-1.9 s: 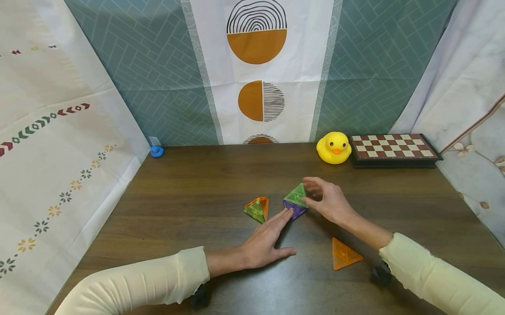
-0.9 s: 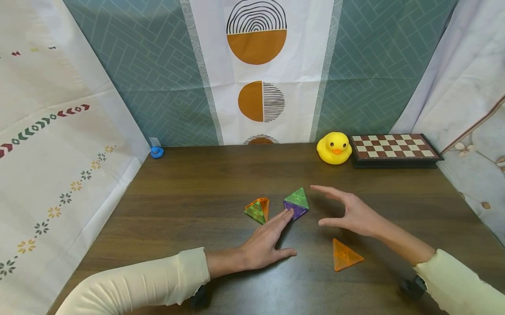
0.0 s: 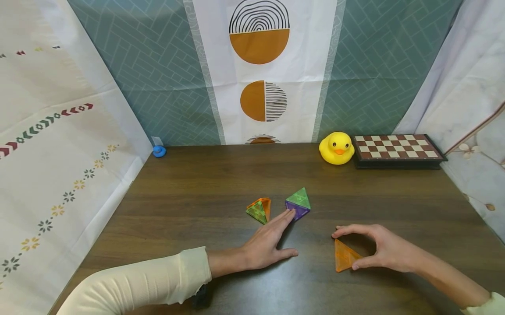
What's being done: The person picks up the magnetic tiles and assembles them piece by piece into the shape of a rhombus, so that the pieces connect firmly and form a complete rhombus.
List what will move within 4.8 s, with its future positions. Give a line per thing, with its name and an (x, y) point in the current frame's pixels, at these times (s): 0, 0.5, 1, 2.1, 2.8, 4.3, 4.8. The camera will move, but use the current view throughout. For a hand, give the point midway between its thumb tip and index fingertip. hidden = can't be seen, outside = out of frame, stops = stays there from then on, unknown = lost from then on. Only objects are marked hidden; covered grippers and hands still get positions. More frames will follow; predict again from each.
orange triangular magnetic tile: (345, 256) (345, 256) (343, 252) (339, 244) (331, 242) (302, 218) (300, 215)
right hand: (340, 250) (340, 251) (338, 251) (338, 239) (335, 240) (305, 217) (302, 212)

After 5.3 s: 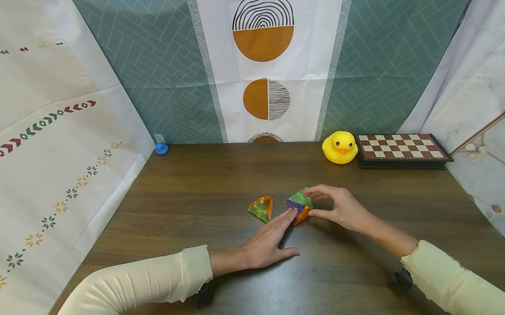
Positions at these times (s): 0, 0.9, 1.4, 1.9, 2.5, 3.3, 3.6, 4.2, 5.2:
right hand: (304, 205) (307, 191) (305, 193) (305, 193) (305, 189) (303, 193) (302, 199) (302, 205) (301, 207)

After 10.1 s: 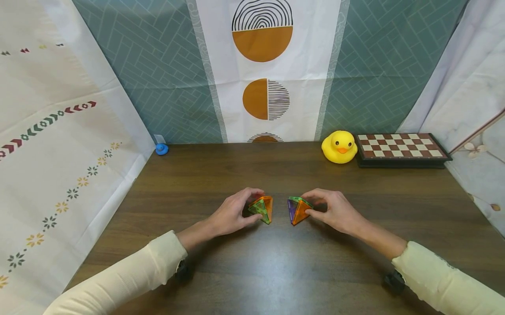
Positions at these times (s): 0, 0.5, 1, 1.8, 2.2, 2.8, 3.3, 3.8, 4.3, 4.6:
green and orange magnetic tile pyramid: (263, 208) (263, 208) (265, 209) (271, 210) stops
left hand: (261, 207) (260, 207) (262, 208) (270, 209) stops
right hand: (302, 207) (302, 207) (302, 207) (297, 208) (297, 208) (296, 208) (295, 208) stops

